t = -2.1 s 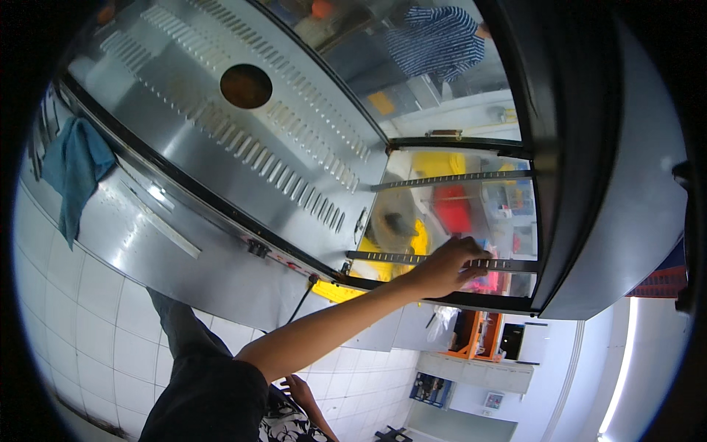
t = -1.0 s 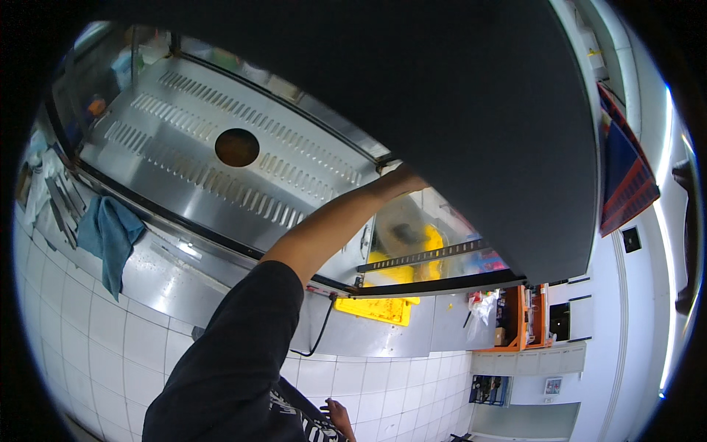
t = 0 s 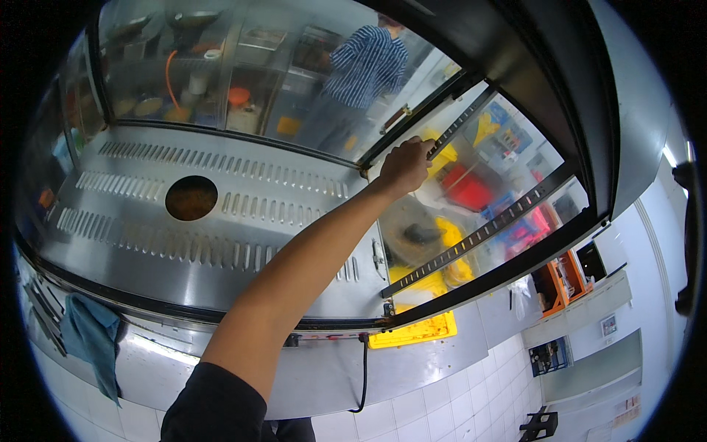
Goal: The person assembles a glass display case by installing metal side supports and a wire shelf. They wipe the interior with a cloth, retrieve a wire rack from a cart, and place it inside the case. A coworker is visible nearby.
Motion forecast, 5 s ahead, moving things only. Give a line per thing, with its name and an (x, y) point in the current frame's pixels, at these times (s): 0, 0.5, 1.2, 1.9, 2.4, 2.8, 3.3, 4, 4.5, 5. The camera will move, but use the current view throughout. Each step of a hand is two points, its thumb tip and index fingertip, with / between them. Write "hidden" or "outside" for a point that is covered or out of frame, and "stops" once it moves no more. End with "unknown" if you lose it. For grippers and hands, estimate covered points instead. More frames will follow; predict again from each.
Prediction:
metal shelf bracket: (188, 359) (188, 359) (188, 359) (188, 359) (188, 359) (188, 359) (188, 359) (188, 359) (175, 345) (72, 351)
left hand: (429, 162)/(431, 148) (429, 154)/(430, 137) (427, 159)/(427, 141) (424, 164)/(423, 146) (414, 169)/(415, 149) (346, 345)/(339, 352) outside/(188, 438) outside/(128, 439) outside (66, 362)/(74, 349)
right hand: outside outside outside outside outside outside outside/(182, 438) (140, 436)/(125, 425) (199, 354)/(200, 345) (104, 368)/(105, 361)

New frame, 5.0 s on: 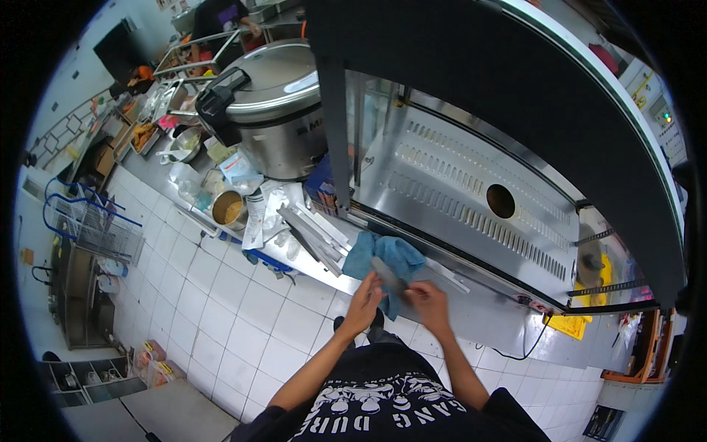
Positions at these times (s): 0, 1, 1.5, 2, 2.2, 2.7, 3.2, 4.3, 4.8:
blue cloth: (383, 259) (338, 243) (225, 252) (217, 257) (231, 251) (236, 225) (248, 236) (407, 270) (405, 275)
metal shelf bracket: (391, 280) (238, 213) (204, 197) (211, 187) (216, 210) (192, 243) (179, 227) (297, 243) (360, 228)
left hand: (372, 286)/(376, 276) (215, 210)/(242, 194) (187, 174)/(210, 175) (211, 189)/(227, 196) (217, 207)/(230, 212) (191, 232)/(204, 252) (185, 208)/(196, 219) (280, 222)/(296, 224) (332, 220)/(345, 215)
right hand: (409, 293)/(411, 288) (350, 238)/(355, 216) (223, 242)/(220, 226) (210, 241)/(214, 226) (217, 228)/(225, 218) (229, 203)/(238, 205) (251, 210)/(247, 201) (421, 259)/(425, 254) (416, 247)/(412, 240)

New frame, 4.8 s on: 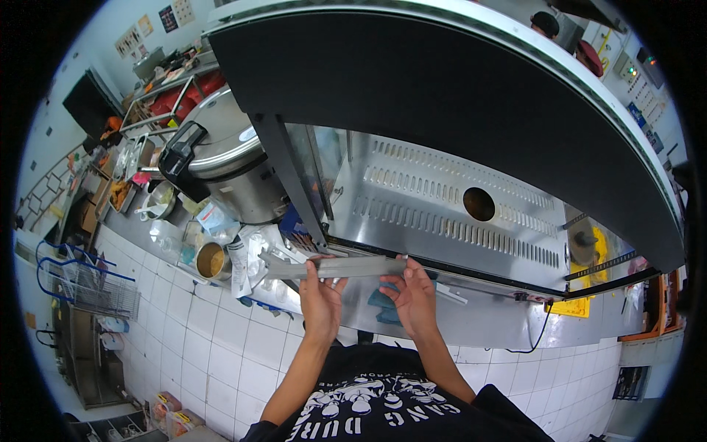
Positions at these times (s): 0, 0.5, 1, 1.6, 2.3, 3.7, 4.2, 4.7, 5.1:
metal shelf bracket: (337, 267) (362, 200) (369, 196) (413, 246) (503, 311) (574, 258) (572, 261) (564, 247) (564, 247)
left hand: (308, 265)/(321, 256) (341, 319)/(337, 311) (294, 378)/(292, 379) (355, 288)/(357, 282) (515, 315)/(514, 310) (565, 245)/(562, 236) (569, 251)/(564, 236) (569, 254)/(557, 240) (513, 352)/(523, 336)
right hand: (397, 273)/(392, 267) (371, 177)/(370, 186) (364, 177)/(366, 170) (426, 241)/(425, 231) (523, 328)/(525, 322) (521, 380)/(509, 379) (515, 388)/(504, 388) (509, 382)/(500, 385) (511, 330)/(490, 326)

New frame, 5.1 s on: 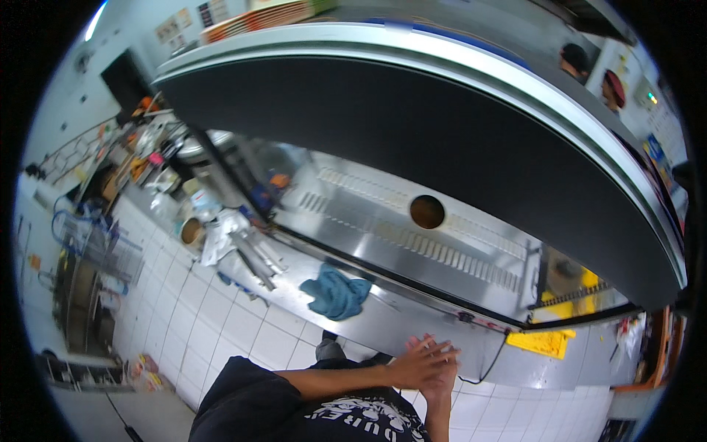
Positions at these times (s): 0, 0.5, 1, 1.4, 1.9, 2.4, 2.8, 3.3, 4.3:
blue cloth: (336, 294) (336, 294) (336, 294) (336, 294) (329, 297) (188, 237) (139, 209) (156, 220) (179, 219)
metal shelf bracket: (383, 301) (389, 302) (400, 316) (308, 271) (225, 255) (161, 222) (149, 197) (151, 195) (142, 192)
left hand: (441, 375)/(455, 360) (266, 279)/(261, 277) (296, 289)/(295, 284) (303, 262)/(325, 266) (201, 243)/(222, 239) (149, 219)/(169, 211) (142, 201)/(159, 190) (148, 203)/(163, 198) (134, 191)/(151, 187)
right hand: (445, 351)/(425, 342) (376, 301)/(379, 291) (416, 338)/(415, 335) (333, 310)/(333, 302) (331, 297)/(340, 286) (190, 214)/(191, 203) (140, 196)/(137, 183) (156, 213)/(153, 201) (175, 226)/(175, 221)

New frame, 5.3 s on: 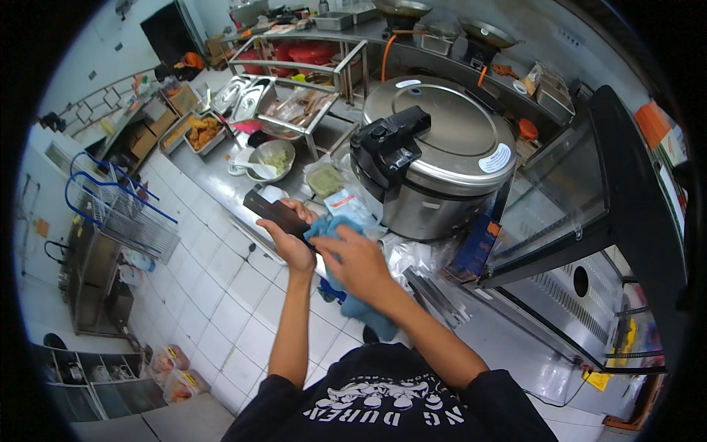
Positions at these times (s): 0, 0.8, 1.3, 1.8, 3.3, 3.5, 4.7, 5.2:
blue cloth: (348, 271) (370, 260) (468, 318) (524, 352) stops
metal shelf bracket: (281, 218) (353, 228) (439, 338) (526, 347) (524, 299) (524, 288) (544, 289) (508, 232)
left hand: (250, 221)/(289, 207) (362, 238)/(357, 220) (458, 302)/(453, 305) (533, 321)/(528, 337) (506, 336)/(504, 330) (497, 320)/(495, 314) (514, 300)/(509, 301) (474, 330)/(470, 327)
right hand: (334, 257)/(328, 247) (368, 238)/(375, 204) (492, 295)/(501, 280) (520, 355)/(517, 336) (531, 289)/(516, 285) (529, 279)/(515, 277) (561, 294)/(547, 299) (509, 225)/(504, 228)

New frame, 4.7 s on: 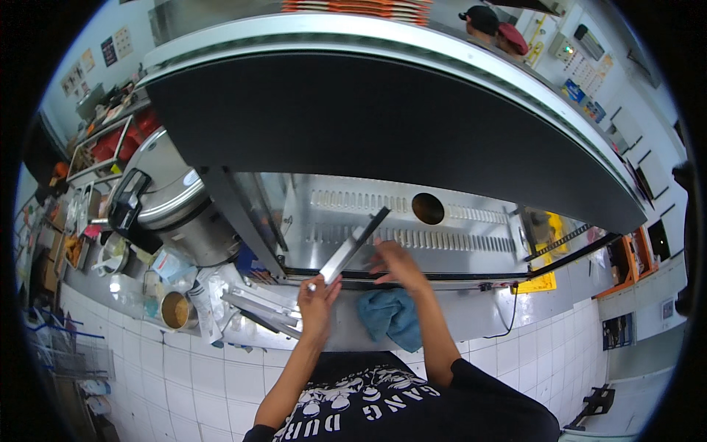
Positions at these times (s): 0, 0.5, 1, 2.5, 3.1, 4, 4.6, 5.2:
metal shelf bracket: (352, 246) (302, 209) (287, 212) (294, 207) (294, 207) hidden hidden hidden
left hand: (319, 276)/(320, 278) (301, 322)/(303, 320) (266, 363)/(269, 365) (338, 318)/(357, 307) (320, 398)/(306, 389) outside unknown
right hand: (377, 240)/(378, 251) (300, 202)/(301, 207) (287, 196)/(288, 203) (352, 351)/(346, 324) (319, 398)/(315, 410) (306, 386)/(309, 382) (162, 368)/(166, 368) (156, 360)/(159, 361)

